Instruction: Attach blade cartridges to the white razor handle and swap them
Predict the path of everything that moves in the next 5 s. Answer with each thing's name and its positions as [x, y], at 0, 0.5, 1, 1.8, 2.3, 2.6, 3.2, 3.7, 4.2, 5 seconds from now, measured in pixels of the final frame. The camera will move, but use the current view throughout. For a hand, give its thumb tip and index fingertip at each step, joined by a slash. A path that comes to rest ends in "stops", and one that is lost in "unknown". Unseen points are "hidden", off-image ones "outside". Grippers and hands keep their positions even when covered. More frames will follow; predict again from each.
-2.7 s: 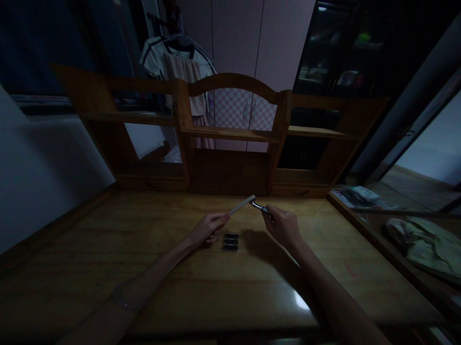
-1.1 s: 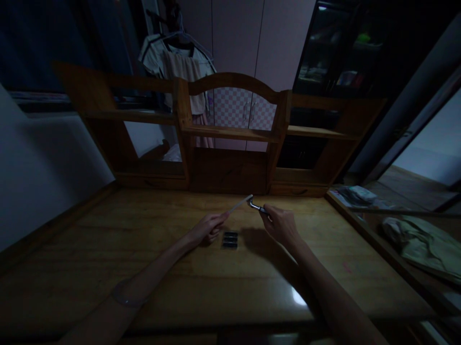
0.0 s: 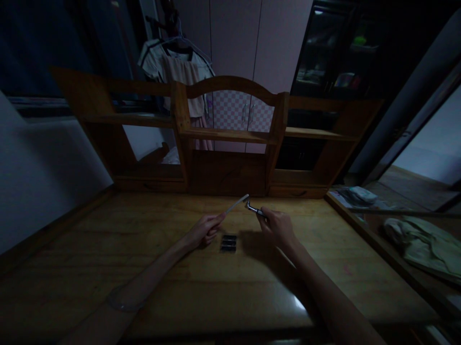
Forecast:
white and black razor handle: [260, 213] [261, 212] [259, 211] [258, 219] [257, 218] [255, 221] [259, 215] [255, 218] [259, 216] [259, 214]
left hand: [224, 215]/[214, 227] [223, 214]/[214, 225] [224, 215]/[215, 226] [226, 217]/[219, 227] [225, 215]/[220, 227] [226, 216]/[222, 227] [226, 216]/[225, 224] [226, 216]/[223, 227] stops
right hand: [261, 216]/[261, 219] [259, 214]/[260, 221] [253, 217]/[259, 225] [255, 216]/[260, 226] [255, 217]/[260, 227] [253, 223]/[259, 230] [258, 215]/[267, 223] [252, 218]/[262, 226] [256, 216]/[266, 224] [257, 214]/[265, 223]

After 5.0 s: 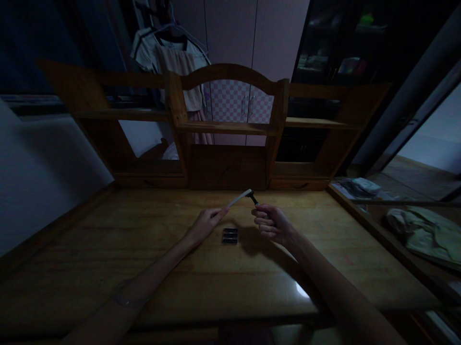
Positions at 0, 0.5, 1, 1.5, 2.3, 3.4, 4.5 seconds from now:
right hand: [257, 207]/[266, 215] [260, 206]/[268, 213] [256, 210]/[264, 217] [257, 208]/[264, 217] [259, 206]/[265, 216] [262, 203]/[266, 214] [257, 207]/[255, 220]

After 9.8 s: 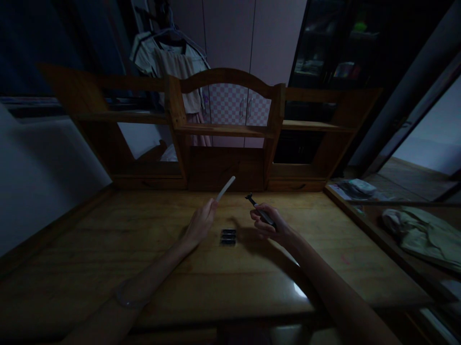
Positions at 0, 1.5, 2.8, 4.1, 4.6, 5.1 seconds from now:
white toothbrush: [221, 194] [226, 202] [218, 196] [225, 201] [225, 201] [228, 204]

